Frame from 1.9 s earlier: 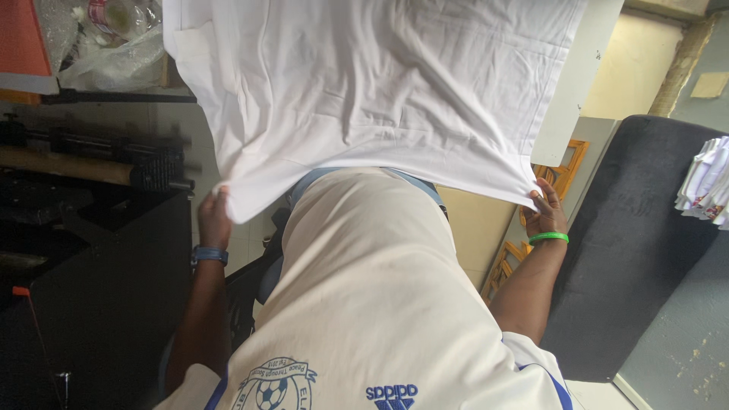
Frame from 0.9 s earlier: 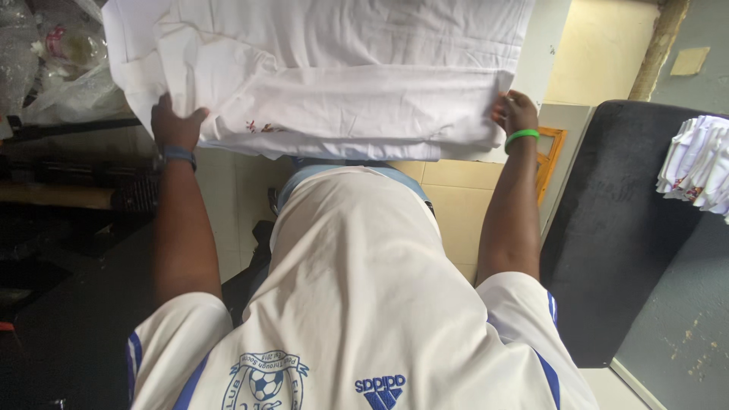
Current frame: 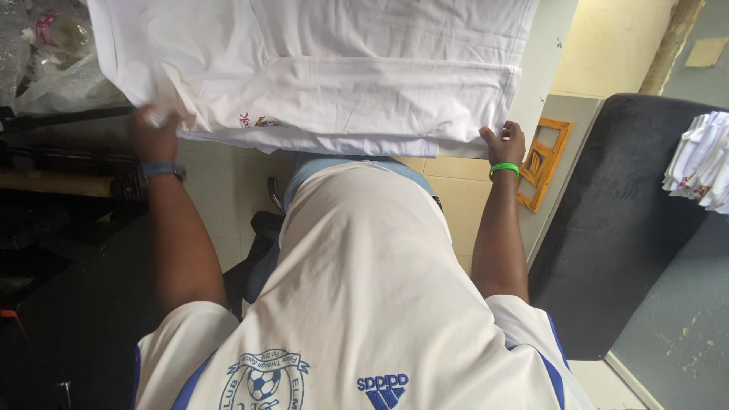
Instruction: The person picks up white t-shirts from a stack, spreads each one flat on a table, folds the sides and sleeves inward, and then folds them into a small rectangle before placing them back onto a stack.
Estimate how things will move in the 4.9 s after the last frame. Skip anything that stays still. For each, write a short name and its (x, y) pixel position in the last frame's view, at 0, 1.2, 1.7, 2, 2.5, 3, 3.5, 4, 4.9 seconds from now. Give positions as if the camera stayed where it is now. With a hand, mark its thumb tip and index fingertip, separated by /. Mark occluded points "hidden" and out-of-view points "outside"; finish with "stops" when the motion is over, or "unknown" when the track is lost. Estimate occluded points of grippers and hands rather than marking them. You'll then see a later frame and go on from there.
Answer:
white long-sleeved t-shirt with small print: (336, 57) (345, 60) (349, 57) (351, 55) (355, 53) (356, 58) (353, 68) (340, 57) (296, 38)
left hand: (176, 107)/(154, 97) (151, 89)/(141, 84) unknown
right hand: (484, 125)/(503, 123) (567, 93)/(576, 76) unknown

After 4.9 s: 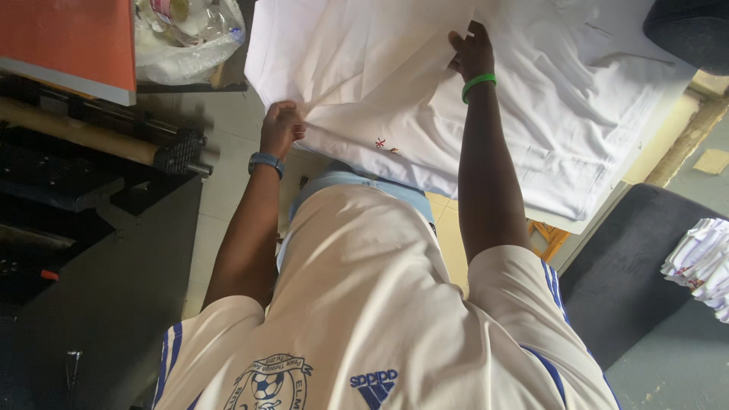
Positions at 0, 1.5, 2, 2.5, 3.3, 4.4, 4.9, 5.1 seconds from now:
white long-sleeved t-shirt with small print: (439, 85) (487, 47) (490, 85) (473, 97) (484, 98) (509, 100) (487, 108) (473, 103)
left hand: (297, 113)/(295, 106) (353, 78)/(347, 31) (320, 103)/(317, 95) (316, 116)/(311, 105) (307, 121)/(303, 116) (428, 75)/(427, 72) (343, 115)/(340, 114) (348, 145)/(346, 145)
right hand: (451, 34)/(460, 26) outside (553, 166)/(562, 154) (521, 175)/(535, 181) (574, 188)/(585, 189) (593, 192)/(604, 188) (560, 190)/(582, 186) (547, 189)/(554, 189)

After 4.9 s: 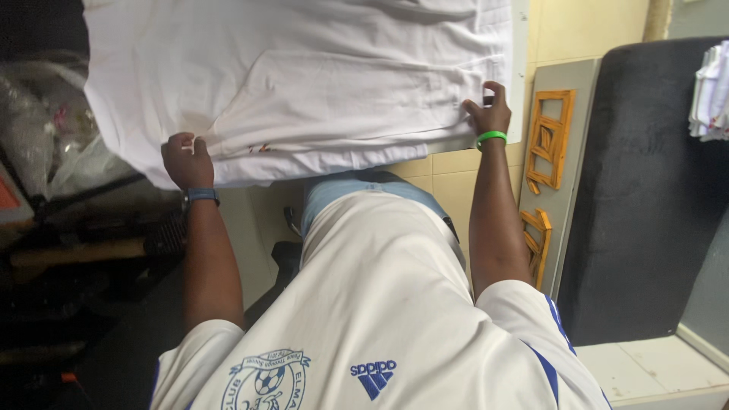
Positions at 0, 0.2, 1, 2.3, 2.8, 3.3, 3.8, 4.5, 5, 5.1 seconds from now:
white long-sleeved t-shirt with small print: (325, 63) (322, 64) (318, 67) (330, 72) (326, 79) (334, 67) (327, 58) (344, 81) (335, 93) (335, 97)
left hand: (198, 138)/(194, 139) (225, 162)/(225, 163) (223, 147)/(219, 155) (184, 150)/(168, 157) (186, 165)/(172, 167) outside outside (176, 104)/(172, 94) (172, 109)/(171, 99) (181, 115)/(178, 102)
right hand: (463, 102)/(484, 86) (460, 108)/(475, 104) (466, 99)/(474, 97) (494, 117)/(511, 118) (506, 113)/(521, 107) outside outside (519, 52)/(513, 49) (521, 75)/(514, 68) (517, 72)/(511, 64)

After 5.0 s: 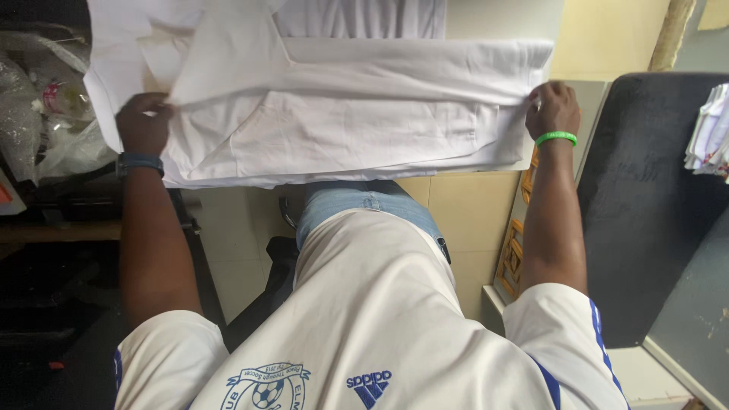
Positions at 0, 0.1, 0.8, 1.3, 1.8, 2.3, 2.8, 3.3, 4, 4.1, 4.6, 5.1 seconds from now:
white long-sleeved t-shirt with small print: (347, 105) (346, 108) (323, 101) (283, 95) (312, 102) (319, 106) (282, 91) (284, 97) (278, 114) (286, 116) (331, 116) (344, 102)
left hand: (167, 106)/(166, 95) (177, 113)/(174, 98) (198, 83)/(197, 74) (139, 72)/(118, 44) (136, 62)/(136, 36) (127, 51)/(127, 34) (142, 59)/(140, 30) (159, 86)/(162, 77) (148, 86)/(163, 77) (149, 90)/(165, 80) (163, 71)/(160, 65) (157, 63)/(158, 57)
right hand: (543, 104)/(537, 96) (539, 101)/(534, 91) outside (281, 23)/outside (328, 49)/(344, 56) outside (377, 61)/outside (208, 281)/(193, 258) (42, 403)/(28, 369) (92, 355)/(81, 318) (450, 97)/(471, 102) (500, 70)/(511, 82)

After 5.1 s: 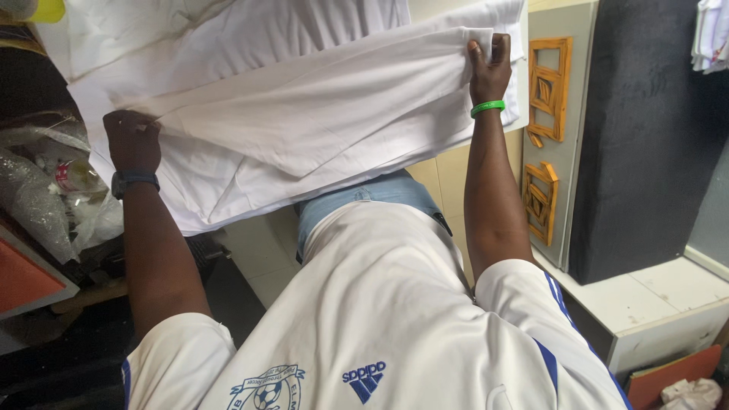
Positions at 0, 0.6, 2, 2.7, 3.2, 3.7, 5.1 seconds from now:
white long-sleeved t-shirt with small print: (330, 114) (331, 116) (327, 120) (338, 120) (353, 118) (343, 122) (278, 140)
left hand: (153, 127)/(153, 121) (167, 131)/(158, 120) (295, 153)/(285, 139) (366, 133)/(369, 124) (423, 123)/(431, 109) (387, 150)/(393, 140) (297, 141)/(296, 141)
right hand: (471, 41)/(483, 50) (473, 35)/(484, 44) (498, 64)/(501, 62) (485, 119)/(495, 128) (508, 93)/(504, 99) (484, 59)/(500, 75) (297, 187)/(294, 167)

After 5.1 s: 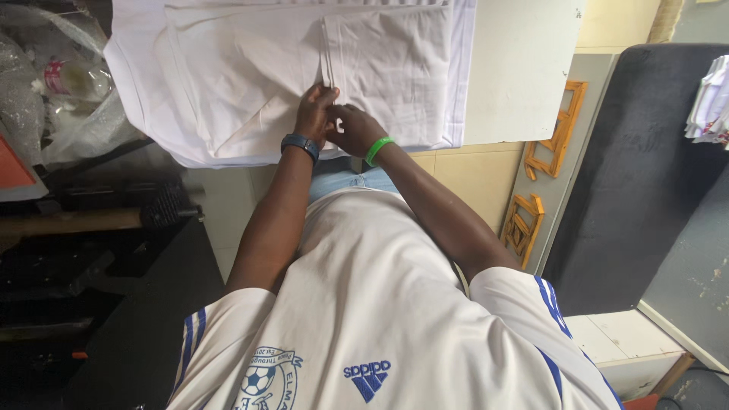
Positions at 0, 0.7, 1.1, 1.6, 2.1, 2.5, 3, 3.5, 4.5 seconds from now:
white long-sleeved t-shirt with small print: (319, 77) (312, 70) (308, 75) (308, 79) (323, 92) (327, 103) (261, 94) (218, 96) (214, 81)
left hand: (338, 84)/(335, 86) (361, 121)/(348, 112) (342, 125)/(337, 129) (348, 137)/(329, 125) (436, 129)/(435, 120) (425, 142)/(430, 123) (349, 166)/(344, 166) (203, 152)/(204, 153) (202, 136)/(198, 137)
right hand: (326, 132)/(327, 110) (347, 16)/(348, 13) outside/(336, 0) (369, 6)/outside (427, 9)/outside (434, 17)/outside (326, 7)/(325, 1) (156, 34)/(151, 24) (191, 14)/outside

